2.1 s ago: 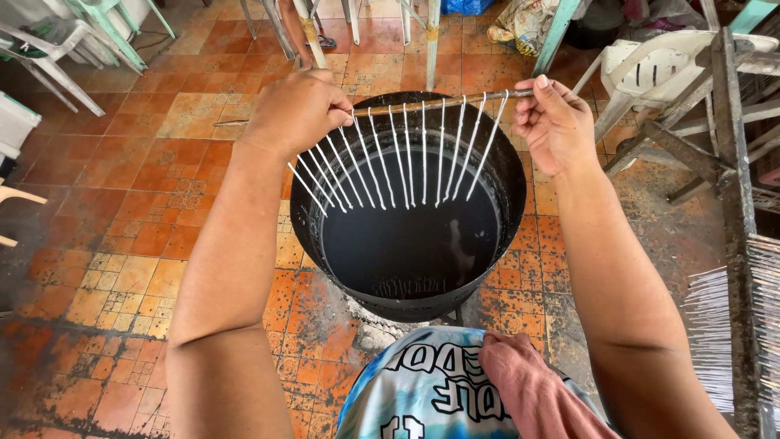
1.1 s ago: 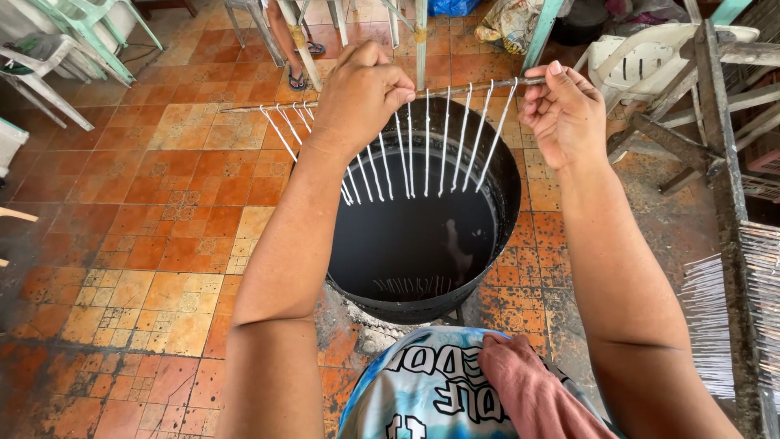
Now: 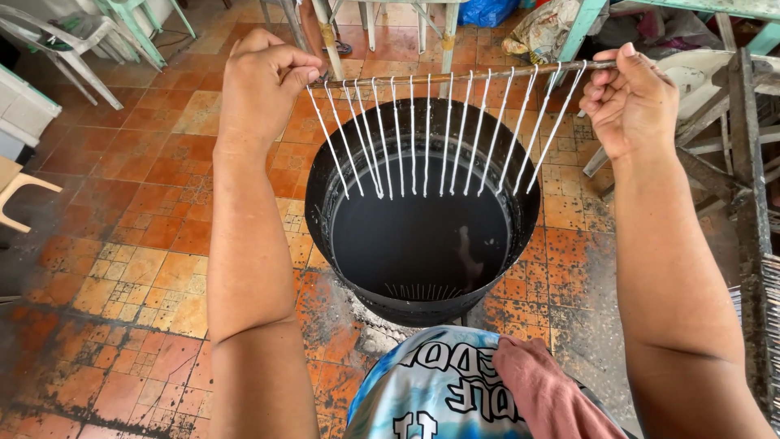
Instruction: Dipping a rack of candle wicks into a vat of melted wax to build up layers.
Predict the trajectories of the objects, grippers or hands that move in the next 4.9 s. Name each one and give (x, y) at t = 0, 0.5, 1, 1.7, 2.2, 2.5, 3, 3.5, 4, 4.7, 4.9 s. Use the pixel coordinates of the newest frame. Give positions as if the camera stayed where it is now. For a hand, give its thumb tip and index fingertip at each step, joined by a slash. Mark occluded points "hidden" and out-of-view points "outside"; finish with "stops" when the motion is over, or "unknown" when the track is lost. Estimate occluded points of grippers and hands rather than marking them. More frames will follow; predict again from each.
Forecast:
wooden rod with hanging wicks: (439, 78) (444, 79) (444, 82) (443, 80) (446, 63) (442, 54) (428, 111) (404, 137) (412, 172) (399, 204) (397, 207)
left hand: (314, 69)/(318, 64) (325, 72)/(325, 72) (327, 85)/(326, 85) (355, 91)/(350, 67) (359, 154)/(364, 124) (366, 196)/(373, 175) (367, 124)/(365, 101) (362, 147)/(360, 150) (390, 188)/(388, 186) (387, 224)/(386, 226) (387, 229)/(385, 231)
right hand: (623, 46)/(602, 58) (623, 45)/(604, 58) (624, 48)/(605, 60) (627, 50)/(607, 62) (632, 34)/(612, 47) (618, 39)/(609, 39) (579, 81)/(569, 87) (535, 123)/(533, 118) (481, 229)/(484, 223) stops

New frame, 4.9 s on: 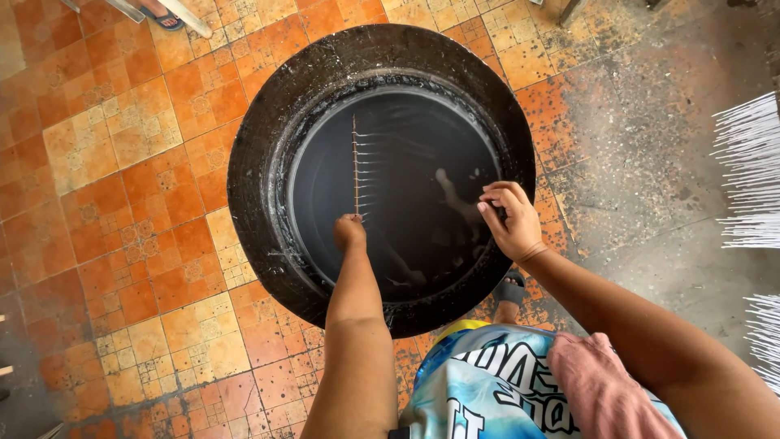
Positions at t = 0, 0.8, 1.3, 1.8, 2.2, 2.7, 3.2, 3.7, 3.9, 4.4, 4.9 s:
wooden rod with hanging wicks: (356, 185) (342, 179) (314, 138) (331, 150) (330, 163) (422, 200) outside outside outside outside outside
left hand: (360, 216)/(359, 217) (337, 205)/(336, 204) (296, 175)/(292, 171) (309, 181)/(305, 176) (303, 200)/(299, 195) (372, 236)/(369, 218) outside outside outside outside outside
right hand: (480, 202)/(482, 198) (490, 202)/(494, 199) (571, 261)/(572, 259) (647, 330)/(645, 324) (672, 409)/(668, 402) outside outside outside outside unknown

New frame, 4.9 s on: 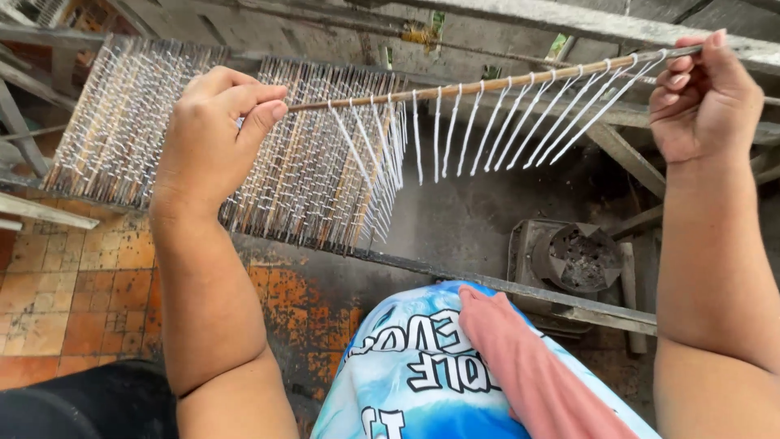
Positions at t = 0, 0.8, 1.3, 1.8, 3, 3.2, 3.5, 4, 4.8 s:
wooden rod with hanging wicks: (457, 89) (502, 123) (518, 118) (528, 90) (486, 140) (470, 161) (440, 180) (415, 173) (412, 176)
left hand: (278, 105)/(282, 88) (366, 156)/(359, 149) (413, 151)/(409, 142) (455, 100)/(453, 102) (357, 199)/(356, 198) (367, 235)/(364, 237) (375, 260)/(374, 262) (381, 264)/(380, 264) (382, 262)/(381, 262)
right hand: (712, 33)/(687, 45) (666, 44)/(648, 57) (730, 26)/(710, 42) (761, 5)/(735, 25) (622, 48)/(608, 60) (553, 73)/(545, 76) (484, 84)/(485, 82) (435, 89)/(436, 82) (431, 95)/(425, 85)

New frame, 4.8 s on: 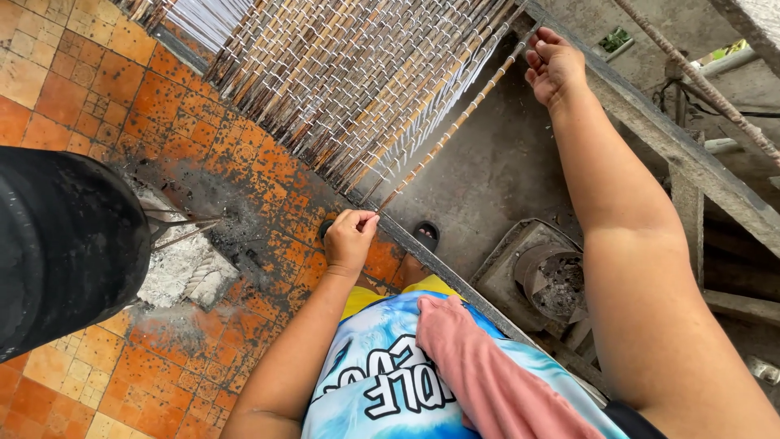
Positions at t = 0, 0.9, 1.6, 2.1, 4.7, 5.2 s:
left hand: (374, 217)/(373, 217) (374, 218)/(366, 214) (287, 271)/(285, 274) (225, 423)/(226, 386) (255, 349)/(258, 336) (330, 207)/(329, 202)
right hand: (538, 49)/(540, 29) (543, 45)/(542, 31) (474, 162)/(492, 144) (347, 336)/(346, 346) unknown

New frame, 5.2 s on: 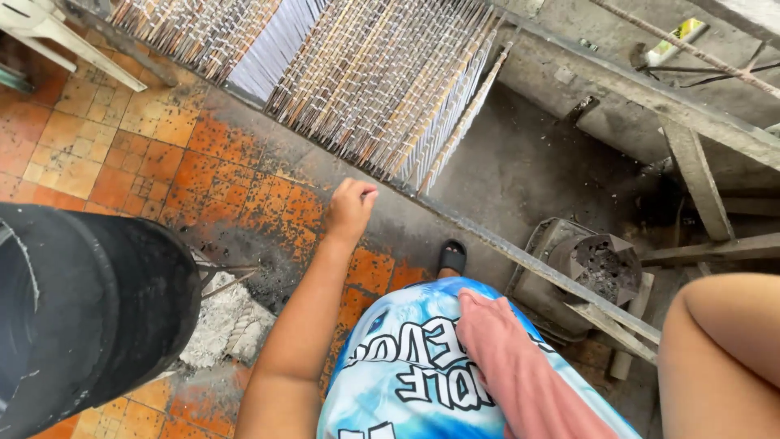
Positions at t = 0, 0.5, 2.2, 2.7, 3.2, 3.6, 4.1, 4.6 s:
wooden rod with hanging wicks: hidden (444, 97) (411, 42) (130, 120) outside outside outside outside
left hand: (375, 195)/(373, 191) (402, 174)/(392, 171) (355, 148)/(348, 146) (121, 251)/(108, 248) outside outside outside outside

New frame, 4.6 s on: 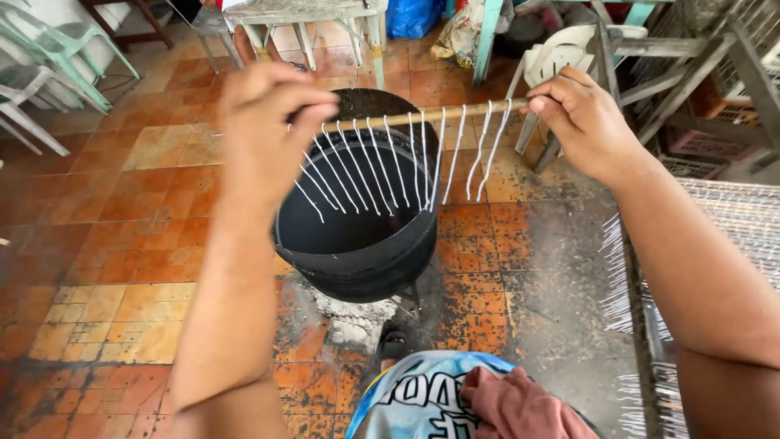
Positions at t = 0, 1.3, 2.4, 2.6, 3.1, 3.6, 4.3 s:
wooden rod with hanging wicks: (384, 121) (290, 85) (275, 98) (285, 97) (313, 94) (311, 119) (330, 160)
left hand: (331, 107)/(324, 98) (300, 42)/(301, 38) (220, 42)/(223, 30) (144, 55)/(142, 50) (216, 94)/(216, 92) (291, 126)/(288, 121) (320, 170)/(318, 171)
right hand: (538, 100)/(529, 105) (418, 76)/(416, 85) (401, 77)/(400, 86) (419, 68)/(416, 79) (450, 61)/(446, 68) (429, 92)/(424, 94) (425, 189)/(446, 183)

